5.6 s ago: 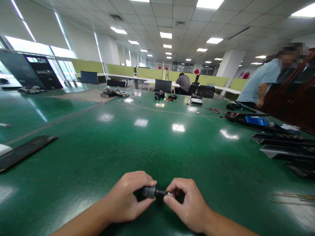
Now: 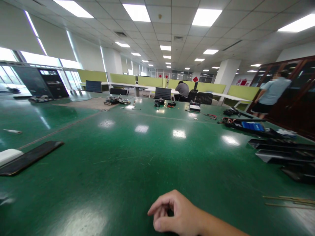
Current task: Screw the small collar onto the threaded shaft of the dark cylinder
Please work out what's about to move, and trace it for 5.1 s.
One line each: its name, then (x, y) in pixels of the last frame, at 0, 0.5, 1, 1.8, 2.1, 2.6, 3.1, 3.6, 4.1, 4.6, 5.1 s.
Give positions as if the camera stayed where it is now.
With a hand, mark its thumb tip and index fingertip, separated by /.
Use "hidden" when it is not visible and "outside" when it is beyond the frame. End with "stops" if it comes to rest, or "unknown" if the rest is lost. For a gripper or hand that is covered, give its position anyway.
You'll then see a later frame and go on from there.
dark cylinder with shaft and collar: hidden hidden (95, 154) (154, 193) (154, 194) stops
right hand: (153, 232)/(148, 217) (153, 231)/(147, 217) (158, 208)/(155, 196) (167, 204)/(160, 184) (164, 204)/(160, 192) (163, 202)/(158, 194) (160, 203)/(159, 200) (160, 204)/(159, 201) (161, 203)/(160, 202) (162, 202)/(161, 202) (163, 200)/(163, 201)

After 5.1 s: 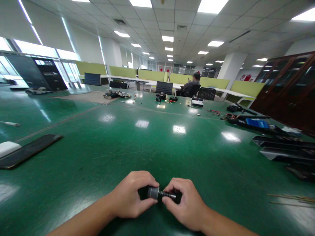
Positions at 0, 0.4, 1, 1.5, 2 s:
dark cylinder with shaft and collar: (158, 193) (158, 193) (158, 192) (157, 189) (156, 187)
left hand: (154, 200)/(159, 188) (154, 199)/(158, 188) (154, 197)/(158, 187) (152, 195)/(157, 185) (151, 193)/(155, 183)
right hand: (167, 198)/(166, 198) (167, 198)/(167, 199) (166, 197)/(168, 197) (168, 195)/(170, 196) (168, 192)/(170, 193)

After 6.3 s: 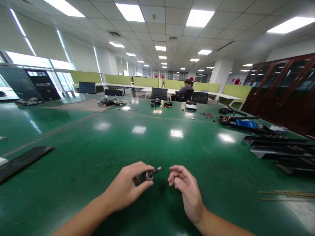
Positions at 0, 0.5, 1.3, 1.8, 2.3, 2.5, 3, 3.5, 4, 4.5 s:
dark cylinder with shaft and collar: (150, 174) (154, 189) (155, 191) (156, 194) (156, 193) (155, 193) (154, 191) (153, 191) (153, 190) (152, 189)
left hand: (151, 182)/(155, 171) (152, 194)/(155, 185) (151, 197)/(157, 187) (153, 199)/(157, 189) (152, 199)/(157, 189) (152, 199)/(156, 188) (151, 196)/(155, 186) (151, 196)/(155, 186) (149, 195)/(154, 185) (148, 193)/(153, 183)
right hand: (178, 177)/(172, 170) (168, 200)/(164, 181) (164, 200)/(161, 188) (160, 196)/(159, 197) (160, 197)/(160, 197) (160, 196)/(160, 198) (161, 195)/(160, 196) (161, 195)/(161, 196) (160, 194)/(161, 195) (160, 192)/(162, 194)

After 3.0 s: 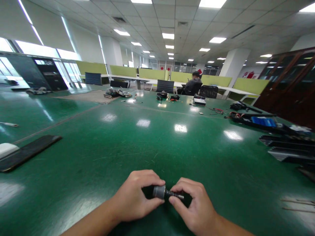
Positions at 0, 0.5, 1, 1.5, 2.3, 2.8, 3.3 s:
dark cylinder with shaft and collar: (164, 193) (164, 193) (163, 192) (162, 190) (161, 187) stops
left hand: (161, 199)/(166, 188) (161, 199)/(166, 188) (160, 197)/(165, 187) (159, 194)/(164, 184) (157, 192)/(162, 181) (155, 190)/(161, 180) (154, 188)/(160, 178)
right hand: (173, 199)/(172, 199) (173, 198)/(173, 199) (172, 197)/(173, 198) (172, 195)/(174, 197) (173, 193)/(175, 196) stops

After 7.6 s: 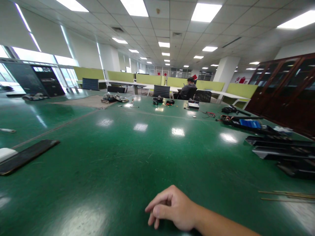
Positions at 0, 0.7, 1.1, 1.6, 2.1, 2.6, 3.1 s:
dark cylinder with shaft and collar: hidden (97, 153) (153, 180) (154, 192) (154, 194) stops
right hand: (151, 214)/(145, 214) (157, 201)/(156, 196) (169, 195)/(167, 168) (161, 202)/(158, 190) (159, 201)/(158, 198) (159, 201)/(160, 200) (160, 201)/(160, 199)

